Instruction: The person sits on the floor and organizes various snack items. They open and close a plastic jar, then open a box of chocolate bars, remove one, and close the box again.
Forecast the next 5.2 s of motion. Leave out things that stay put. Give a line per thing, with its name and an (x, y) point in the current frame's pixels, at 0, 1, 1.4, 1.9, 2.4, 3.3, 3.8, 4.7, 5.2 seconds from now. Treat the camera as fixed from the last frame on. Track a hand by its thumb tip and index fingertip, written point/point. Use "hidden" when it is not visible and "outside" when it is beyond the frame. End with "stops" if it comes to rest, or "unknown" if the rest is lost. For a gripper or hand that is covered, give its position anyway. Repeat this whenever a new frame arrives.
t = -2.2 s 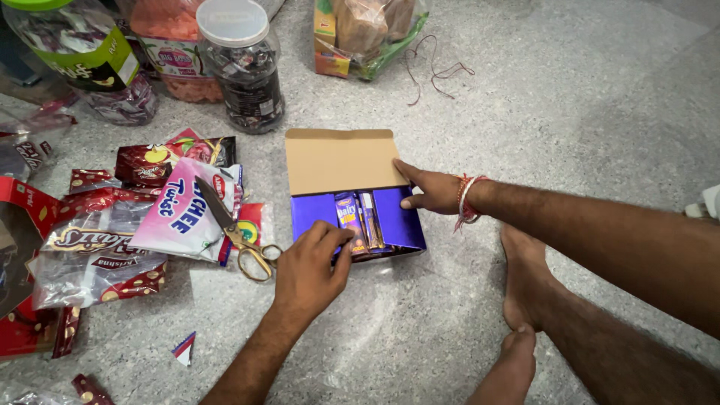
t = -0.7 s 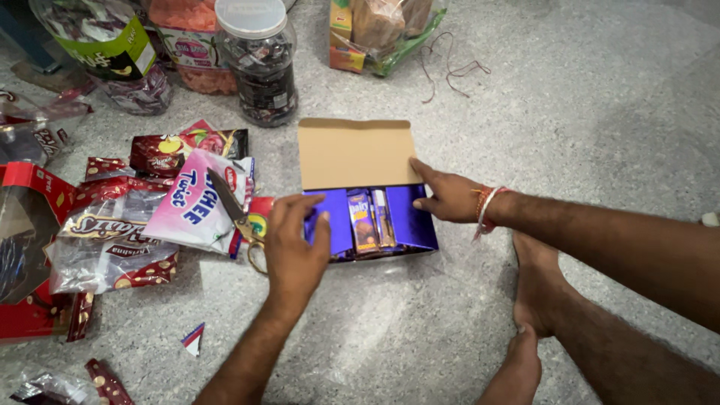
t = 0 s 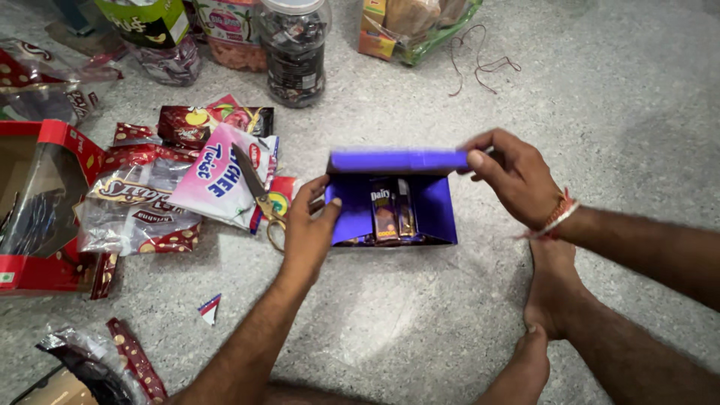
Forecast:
left hand: (336, 201)/(328, 177) (333, 199)/(337, 185) (335, 199)/(338, 184) (336, 200)/(339, 183) (335, 201)/(339, 185) (337, 200)/(341, 187) (336, 200)/(340, 187) (319, 188)/(333, 189) (335, 201)/(334, 186)
right hand: (466, 160)/(463, 150) (430, 171)/(447, 99) (421, 219)/(414, 147) (414, 228)/(405, 155) (450, 207)/(422, 166) (442, 182)/(424, 129) (446, 99)/(467, 82) (458, 186)/(455, 167) (456, 203)/(440, 174)

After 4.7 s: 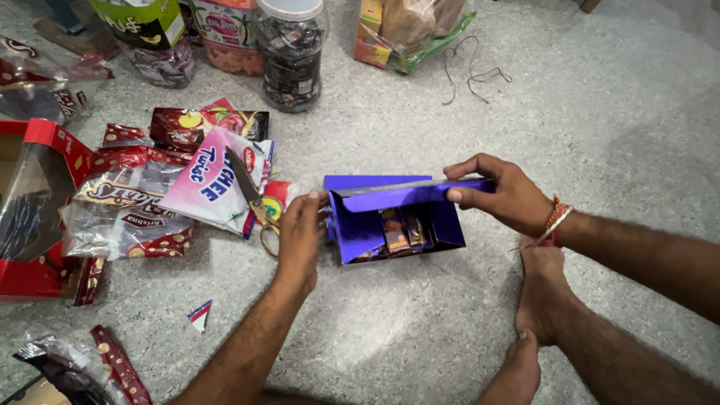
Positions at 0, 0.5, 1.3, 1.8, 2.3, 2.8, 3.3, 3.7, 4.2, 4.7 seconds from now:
purple Dairy Ville chocolate box with hinged lid: (398, 219) (397, 221) (392, 223) (389, 219) (384, 199) stops
left hand: (313, 196)/(327, 196) (329, 209)/(328, 194) (327, 210)/(324, 193) (326, 204)/(325, 192) (364, 225)/(322, 185) (362, 233)/(318, 181) (352, 225)/(348, 188) (348, 228)/(350, 200) (343, 229)/(336, 210) (344, 210)/(322, 218)
right hand: (452, 196)/(449, 178) (450, 213)/(434, 184) (436, 255)/(418, 200) (429, 252)/(412, 202) (423, 229)/(425, 196) (428, 231)/(424, 203) (428, 231)/(423, 204) (427, 234)/(422, 205) stops

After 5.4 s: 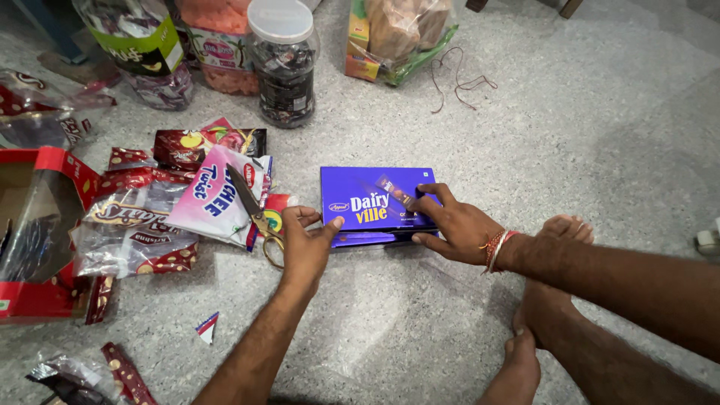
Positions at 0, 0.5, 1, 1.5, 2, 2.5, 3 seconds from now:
purple Dairy Ville chocolate box with hinged lid: (379, 201) (378, 198) (376, 199) (372, 193) (360, 184) stops
second purple chocolate box: (379, 220) (379, 220) (377, 219) (374, 211) (362, 207) (361, 213) (363, 214)
left hand: (339, 221)/(312, 211) (332, 217)/(318, 213) (331, 218)/(321, 215) (328, 216)/(322, 211) (314, 210)/(305, 201) (326, 211)/(296, 198) (330, 225)/(291, 208)
right hand: (418, 240)/(410, 202) (417, 247)/(412, 200) (417, 203)/(430, 210) (412, 190)/(417, 211) (401, 208)/(406, 219) (374, 265)/(411, 216) (372, 261)/(413, 217)

